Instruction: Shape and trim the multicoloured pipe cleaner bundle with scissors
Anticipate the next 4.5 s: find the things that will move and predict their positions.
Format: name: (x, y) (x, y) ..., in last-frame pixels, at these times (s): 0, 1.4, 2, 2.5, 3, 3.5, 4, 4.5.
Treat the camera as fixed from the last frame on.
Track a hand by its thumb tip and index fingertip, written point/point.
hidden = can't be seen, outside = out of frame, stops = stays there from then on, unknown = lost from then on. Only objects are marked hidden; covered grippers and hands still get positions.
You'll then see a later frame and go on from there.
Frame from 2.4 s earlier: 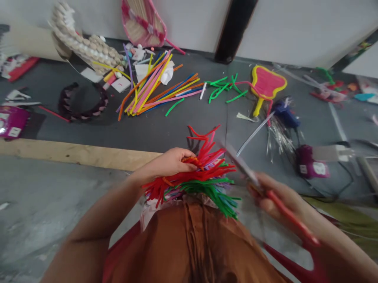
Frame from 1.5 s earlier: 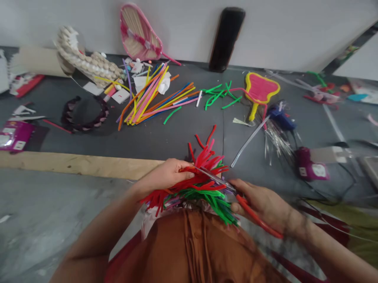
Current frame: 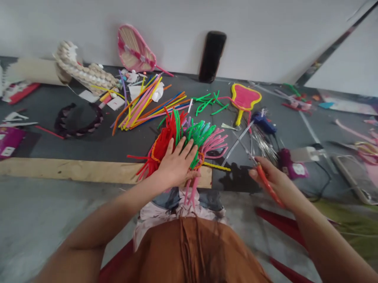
multicoloured pipe cleaner bundle: (183, 153) (179, 151) (182, 156) (180, 158) (174, 160) (190, 161) (193, 161) (190, 155)
scissors with red and yellow handles: (259, 167) (221, 118) (221, 121) stops
left hand: (199, 173)/(197, 148) (177, 154)/(168, 138) (182, 162)/(172, 142) (181, 161)/(173, 143) (171, 140)/(166, 140) (196, 142)/(199, 139) (200, 143)/(200, 140) (199, 141)/(202, 138)
right hand: (248, 172)/(249, 161) (217, 123)/(219, 112) (176, 146)/(168, 139) (177, 146)/(172, 138) (178, 145)/(172, 135) (197, 154)/(196, 138) (199, 154)/(197, 140) (212, 156)/(210, 143)

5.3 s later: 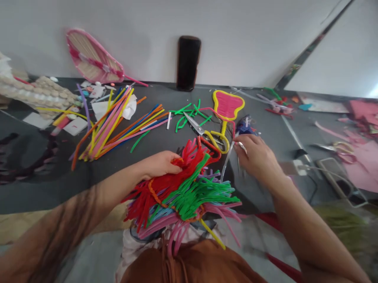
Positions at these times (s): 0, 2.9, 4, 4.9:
scissors with red and yellow handles: (205, 136) hidden (216, 195) hidden
left hand: (184, 176)/(187, 171) (203, 213)/(191, 175) (204, 220)/(193, 177) (204, 213)/(193, 176)

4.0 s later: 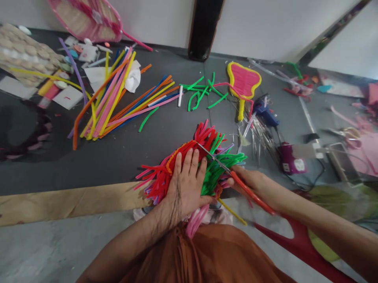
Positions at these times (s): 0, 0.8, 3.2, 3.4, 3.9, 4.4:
multicoloured pipe cleaner bundle: (192, 171) (194, 172) (200, 177) (205, 183) (204, 185) (200, 185)
scissors with red and yellow handles: (233, 175) hidden (262, 208) (252, 200) (243, 196) (247, 189)
left hand: (216, 198)/(205, 158) (217, 193)/(206, 158) (208, 168)/(203, 159) (210, 178)/(206, 164) (214, 178)/(208, 164) (211, 176)/(202, 167)

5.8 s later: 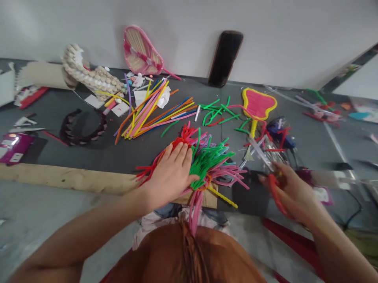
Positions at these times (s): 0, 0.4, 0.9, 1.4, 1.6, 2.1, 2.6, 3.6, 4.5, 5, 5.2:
multicoloured pipe cleaner bundle: (192, 164) (192, 167) (186, 165) (186, 173) (186, 174) (189, 157) (192, 151) (196, 147) (185, 166) (186, 168) (185, 169)
scissors with red and yellow handles: (270, 171) (257, 159) stops
left hand: (195, 172)/(189, 150) (204, 187)/(193, 156) (203, 194)/(194, 157) (188, 175)/(176, 150) (169, 178)/(162, 153) (159, 117)/(144, 76) (197, 177)/(200, 156) (200, 183)/(209, 157) (202, 212)/(206, 174) (201, 199)/(206, 171) (201, 196)/(206, 173)
right hand: (259, 175)/(263, 164) (257, 163)/(249, 152) (199, 164)/(189, 154) (176, 146)/(170, 141) (169, 150)/(169, 141) (208, 125)/(210, 134) (220, 161)/(218, 145) (214, 167)/(210, 158) (213, 176)/(209, 172) (212, 176)/(206, 177) (210, 176)/(207, 178)

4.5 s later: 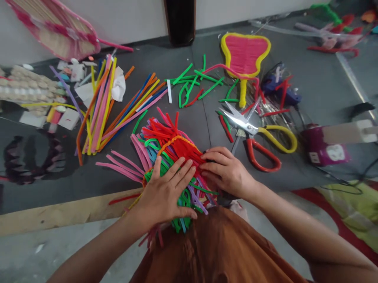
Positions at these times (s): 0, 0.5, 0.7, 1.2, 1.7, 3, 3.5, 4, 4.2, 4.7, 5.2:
multicoloured pipe cleaner bundle: (168, 169) (170, 172) (170, 173) (169, 169) (170, 169) (166, 180) (156, 162) (146, 208) (155, 173) (163, 163) (156, 170)
scissors with red and yellow handles: (256, 132) (256, 132) (256, 132) (256, 132) (256, 132) (256, 132) (256, 132) (256, 132) (255, 134) (255, 133) (223, 157)
left hand: (199, 215)/(196, 169) (195, 203)/(195, 167) (195, 197)/(196, 168) (196, 204)/(196, 170) (197, 206)/(196, 168) (197, 209)/(196, 172) unknown
right hand: (204, 172)/(198, 167) (203, 171)/(198, 172) (201, 171)/(198, 172) (202, 171)/(198, 171) (209, 177)/(197, 167) (182, 148)/(179, 141) (203, 145)/(206, 134) (231, 171)/(226, 163) (257, 151)/(256, 141) (260, 145)/(260, 125) (223, 176)/(198, 166)

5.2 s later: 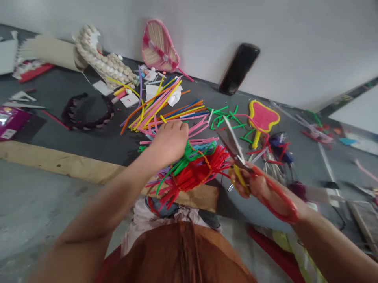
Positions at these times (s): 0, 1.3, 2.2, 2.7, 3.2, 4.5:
multicoloured pipe cleaner bundle: (183, 161) (177, 159) (193, 124) (199, 136) (185, 139) (189, 141)
scissors with red and yellow handles: (245, 167) hidden (255, 168) stops
left hand: (184, 140)/(185, 132) (166, 142)/(160, 138) (183, 150)/(182, 146) (189, 158)/(187, 156) (184, 157)/(183, 154) (199, 158)/(191, 153)

